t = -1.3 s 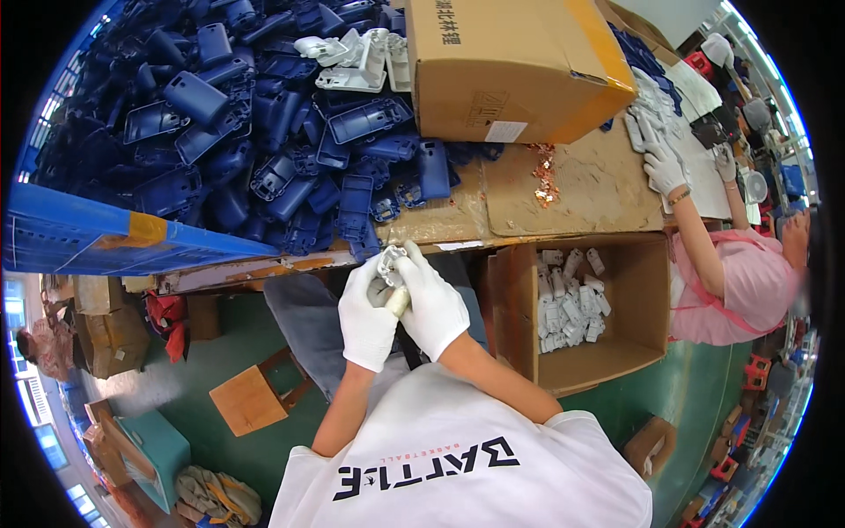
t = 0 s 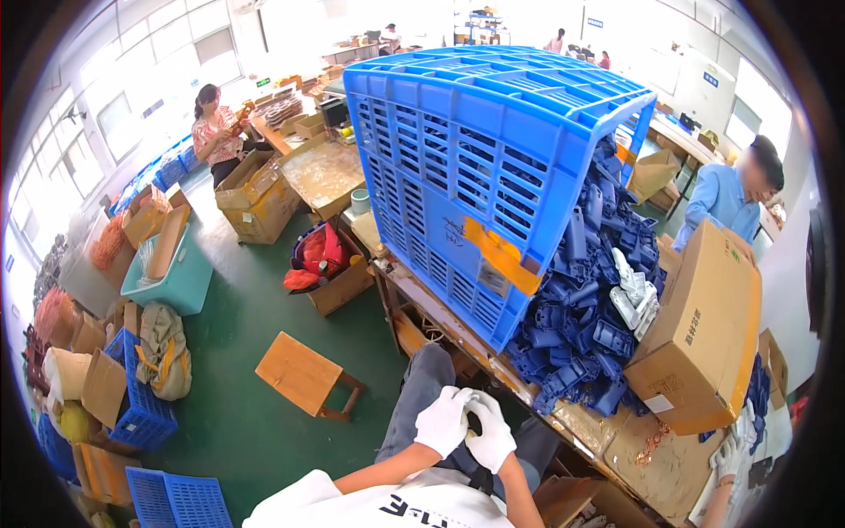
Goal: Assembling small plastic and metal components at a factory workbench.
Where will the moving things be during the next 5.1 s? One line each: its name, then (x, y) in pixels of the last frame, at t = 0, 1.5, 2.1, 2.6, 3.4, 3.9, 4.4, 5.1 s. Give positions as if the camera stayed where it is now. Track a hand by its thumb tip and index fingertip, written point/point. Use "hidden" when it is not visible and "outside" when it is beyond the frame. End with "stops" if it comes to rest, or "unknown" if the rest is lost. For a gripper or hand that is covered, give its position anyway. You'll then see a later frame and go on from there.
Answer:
white plastic casing: (470, 401) hidden (424, 390) (386, 429) (447, 423) (468, 420) (470, 428) (484, 425)
left hand: (462, 412)/(470, 395) (454, 417)/(452, 413) (423, 393)/(430, 383) (398, 422)/(401, 416) (450, 425)/(460, 415) (471, 424)/(475, 419) (474, 430)/(478, 428) (485, 433)/(491, 430)
right hand: (469, 431)/(467, 405) (464, 423)/(450, 413) (481, 420)/(470, 418) (480, 421)/(485, 427) (589, 473)/(599, 464) (637, 478)/(646, 471) (628, 471)/(634, 464) (635, 471)/(635, 469)

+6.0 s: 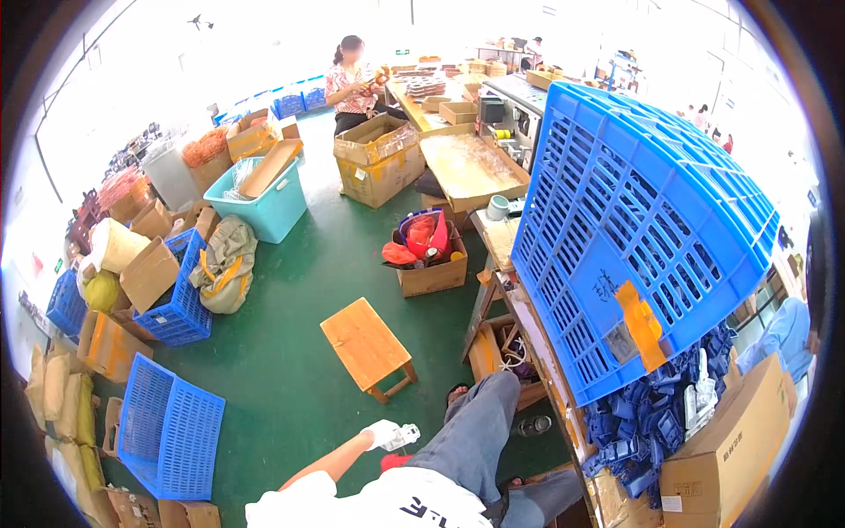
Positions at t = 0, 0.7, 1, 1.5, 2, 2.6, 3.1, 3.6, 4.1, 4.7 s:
white plastic casing: (403, 437) (512, 448) (489, 452) (433, 439) (421, 421) (442, 434) (451, 461) (471, 460) (486, 459) (505, 458)
left hand: (402, 438)/(403, 438) (510, 460)/(519, 442) (495, 460)/(500, 444) (444, 439)/(443, 427) (425, 421)/(425, 414) (439, 438)/(442, 425) (446, 455)/(452, 451) (466, 456)/(472, 448) (482, 442)/(481, 440) (498, 454)/(502, 446)
right hand: outside (513, 456)/(514, 452) (498, 450)/(496, 444) (441, 436)/(439, 429) (430, 415)/(439, 407) (447, 434)/(445, 429) (453, 463)/(453, 456) (471, 460)/(472, 453) (474, 459)/(482, 445) (487, 477)/(499, 455)

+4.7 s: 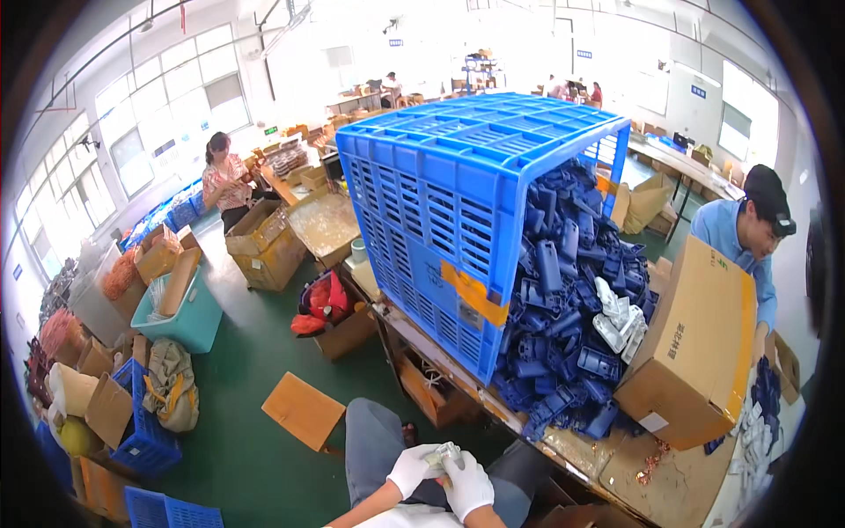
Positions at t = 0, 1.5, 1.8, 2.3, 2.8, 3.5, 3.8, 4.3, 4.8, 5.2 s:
white plastic casing: (445, 457) (694, 493) (705, 489) (721, 480) stops
white plastic casing: (609, 333) (609, 333) (609, 333) (609, 333) (609, 333) (618, 317) (622, 307) (573, 390) (584, 392) (561, 410)
left hand: (441, 456)/(446, 449) outside outside outside outside (630, 330)/(620, 319) (626, 324)/(624, 315) (576, 401)/(579, 374) (573, 406)/(577, 382) (551, 412)/(560, 394)
right hand: (444, 480)/(444, 457) (685, 501)/(700, 492) (703, 480)/(722, 465) (671, 474)/(675, 462) (673, 477)/(675, 472) (666, 481)/(673, 476) (659, 488)/(666, 478) (585, 418)/(587, 409) (584, 407)/(597, 390) (568, 402)/(581, 401)

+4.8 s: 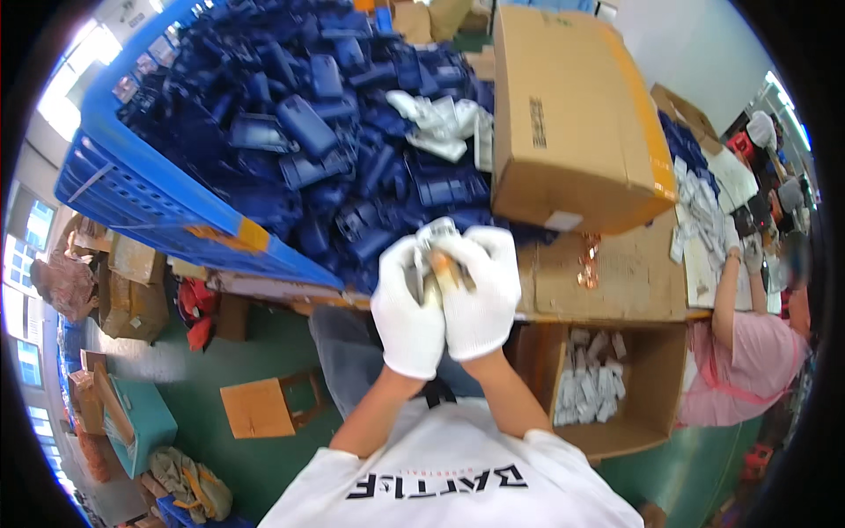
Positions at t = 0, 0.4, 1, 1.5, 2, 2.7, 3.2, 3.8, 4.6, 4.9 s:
white plastic casing: (436, 248) (419, 286) (407, 347) (423, 348) (427, 343) (584, 303) (630, 291) (670, 278) stops
left hand: (434, 271)/(418, 243) (413, 292)/(408, 268) (404, 345)/(403, 329) (416, 345)/(417, 330) (417, 330)/(418, 323) (456, 341)/(452, 316) (385, 381)/(385, 367) (449, 184)/(451, 168) (448, 118)/(445, 107) (452, 115)/(442, 112)
right hand: (444, 270)/(445, 244) (423, 272)/(440, 259) (420, 340)/(418, 330) (425, 340)/(426, 327) (424, 336)/(425, 327) (577, 315)/(584, 284) (664, 270)/(678, 258) (582, 284)/(583, 278) (602, 278)/(602, 268) (585, 267)/(585, 263)

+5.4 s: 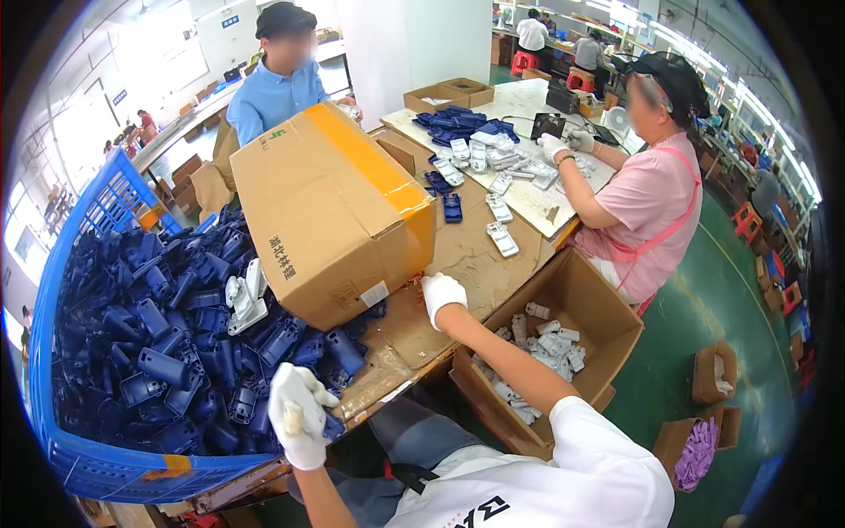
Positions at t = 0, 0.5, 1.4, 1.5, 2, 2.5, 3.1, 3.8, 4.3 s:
white plastic casing: (298, 399) (353, 436) (346, 442) (344, 444) (353, 445) (370, 435) (367, 433) (379, 436) (376, 429)
left hand: (291, 393)/(308, 384) (356, 432)/(321, 405) (353, 446)/(352, 436) (352, 452)/(354, 437) (363, 445)/(350, 431) (376, 433)/(367, 424) (377, 432)/(365, 434) (385, 439)/(369, 426) (365, 426)/(359, 416)
right hand: (432, 292)/(432, 288) (433, 292)/(429, 285) (440, 287)/(437, 279) (438, 288)/(437, 277) (444, 290)/(442, 286) (444, 292)/(443, 286) (373, 430)/(367, 422) (377, 430)/(375, 422) (376, 421)/(374, 414)

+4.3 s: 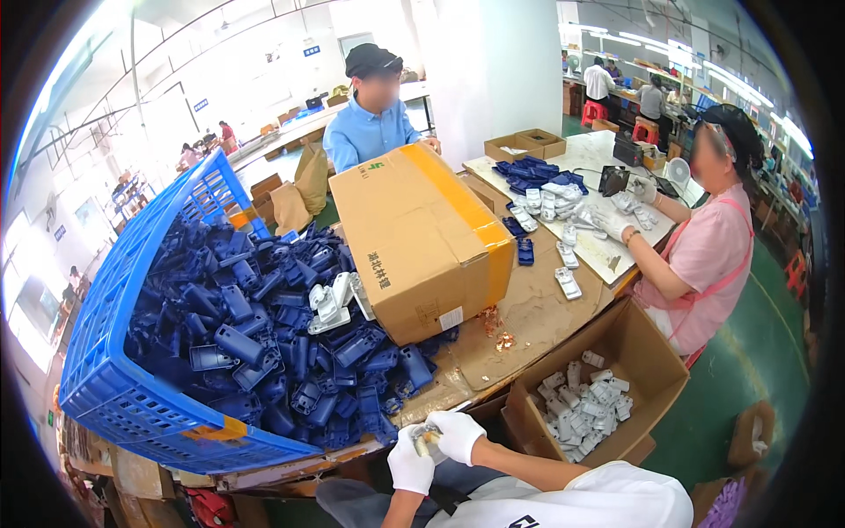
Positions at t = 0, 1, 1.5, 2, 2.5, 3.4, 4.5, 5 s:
white plastic casing: (429, 442) (415, 421) (413, 429) (421, 433) (417, 440) (413, 451) (411, 464) (407, 457)
left hand: (419, 439)/(416, 428) (414, 417)/(413, 419) (413, 426)/(412, 420) (422, 433)/(416, 425) (418, 439)/(412, 429) (405, 445)/(407, 438) (402, 454)/(406, 449) (399, 448)/(401, 442)
right hand: (431, 435)/(430, 429) (434, 440)/(430, 417) (427, 446)/(423, 425) (431, 450)/(426, 426) (425, 454)/(416, 433) (427, 463)/(417, 448) (430, 477)/(415, 466) (426, 471)/(406, 451)

